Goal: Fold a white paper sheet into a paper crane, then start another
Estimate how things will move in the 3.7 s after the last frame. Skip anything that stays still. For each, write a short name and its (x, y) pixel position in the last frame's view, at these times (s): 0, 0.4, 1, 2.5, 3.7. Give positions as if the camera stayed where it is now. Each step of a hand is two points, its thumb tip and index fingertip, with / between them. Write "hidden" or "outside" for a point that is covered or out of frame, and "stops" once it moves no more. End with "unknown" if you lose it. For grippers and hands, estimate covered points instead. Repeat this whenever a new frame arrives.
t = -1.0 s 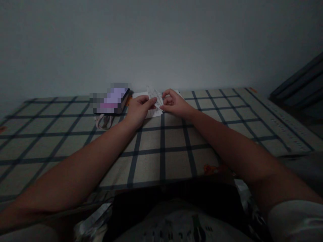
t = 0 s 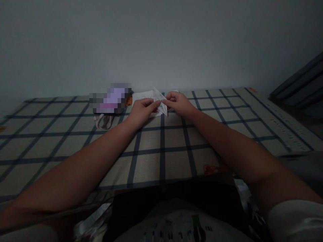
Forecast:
left hand: (162, 102)/(159, 107) (159, 100)/(157, 105) (161, 101)/(158, 106) (152, 92)/(153, 103) (157, 98)/(157, 98)
right hand: (160, 101)/(166, 102) (159, 102)/(164, 104) (159, 106)/(165, 107) (159, 107)/(166, 110) (158, 111)/(161, 105)

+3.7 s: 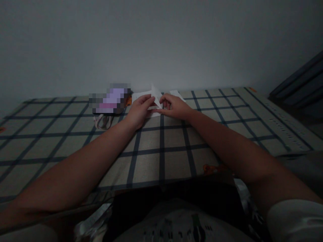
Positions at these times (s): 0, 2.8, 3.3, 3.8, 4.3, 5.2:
left hand: (157, 98)/(156, 98) (161, 107)/(158, 96) (159, 104)/(150, 88) (160, 106)/(155, 93) (162, 104)/(159, 104) (159, 102)/(156, 104)
right hand: (157, 111)/(161, 105) (161, 103)/(162, 103) (161, 99)/(163, 96) (161, 102)/(164, 104) (160, 101)/(162, 104) (160, 104)/(163, 108)

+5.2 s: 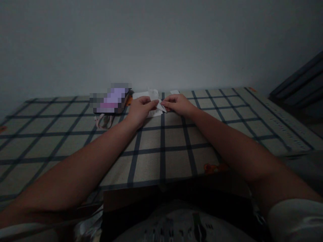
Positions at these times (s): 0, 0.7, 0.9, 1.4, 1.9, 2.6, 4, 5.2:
left hand: (160, 101)/(157, 104) (159, 99)/(157, 101) (158, 98)/(157, 99) (156, 96)/(154, 97) (159, 100)/(157, 100) (151, 91)/(151, 100) (159, 102)/(154, 105) (161, 102)/(158, 99)
right hand: (160, 104)/(164, 108) (160, 104)/(164, 109) (160, 103)/(163, 108) (161, 103)/(164, 106) (161, 104)/(164, 107) (160, 105)/(165, 107) (160, 107)/(160, 105) (161, 101)/(162, 99)

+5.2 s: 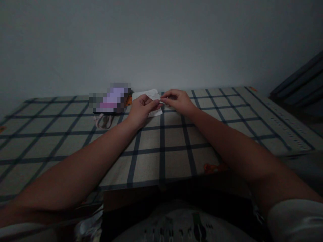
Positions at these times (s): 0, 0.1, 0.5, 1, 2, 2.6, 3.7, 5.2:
folded white paper crane: (158, 100) (157, 98) (155, 96) (155, 96) (155, 98) (154, 95) (158, 98) (159, 99)
left hand: (161, 101)/(157, 99) (161, 101)/(158, 99) (160, 101)/(154, 89) (159, 102)/(149, 85) (158, 101)/(145, 82) (160, 103)/(147, 84) (160, 102)/(152, 88) (160, 99)/(157, 102)
right hand: (161, 100)/(162, 99) (160, 101)/(162, 97) (159, 102)/(163, 100) (159, 102)/(162, 103) (161, 106)/(162, 108) (160, 104)/(163, 108) (159, 101)/(162, 104) (159, 99)/(163, 102)

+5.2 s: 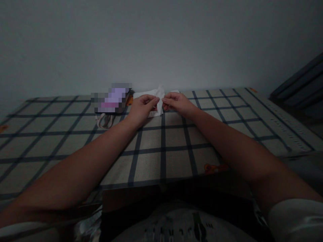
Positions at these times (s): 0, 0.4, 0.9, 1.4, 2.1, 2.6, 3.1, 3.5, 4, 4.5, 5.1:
left hand: (161, 99)/(158, 102) (161, 99)/(154, 96) (163, 102)/(160, 101) (164, 103)/(159, 101) (160, 102)/(156, 92) (159, 101)/(160, 99) (161, 98)/(160, 99) (161, 100)/(159, 101) (161, 103)/(157, 92) (160, 105)/(160, 93) (157, 93)/(161, 99)
right hand: (160, 99)/(164, 102) (161, 98)/(163, 101) (161, 100)/(165, 101) (161, 99)/(164, 100) (163, 102)/(161, 98) (163, 100)/(161, 98) (163, 98)/(162, 97) (161, 100)/(163, 101) (159, 102)/(161, 95) (161, 101)/(162, 98) (162, 96)/(165, 94)

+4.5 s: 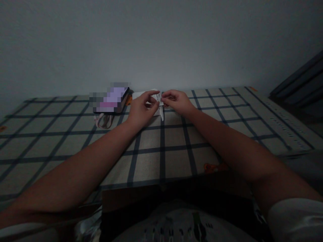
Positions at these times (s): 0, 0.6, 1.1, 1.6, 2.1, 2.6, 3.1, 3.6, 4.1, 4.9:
folded white paper crane: (160, 105) (159, 101) (159, 99) (160, 99) (160, 102) (159, 103) (159, 104) (156, 98) stops
left hand: (159, 104)/(160, 93) (156, 93)/(160, 99) (157, 95)/(158, 98) (156, 98)/(159, 98) (160, 102)/(161, 103) (161, 105)/(162, 104) (162, 105)/(161, 105) (160, 96)/(158, 98) stops

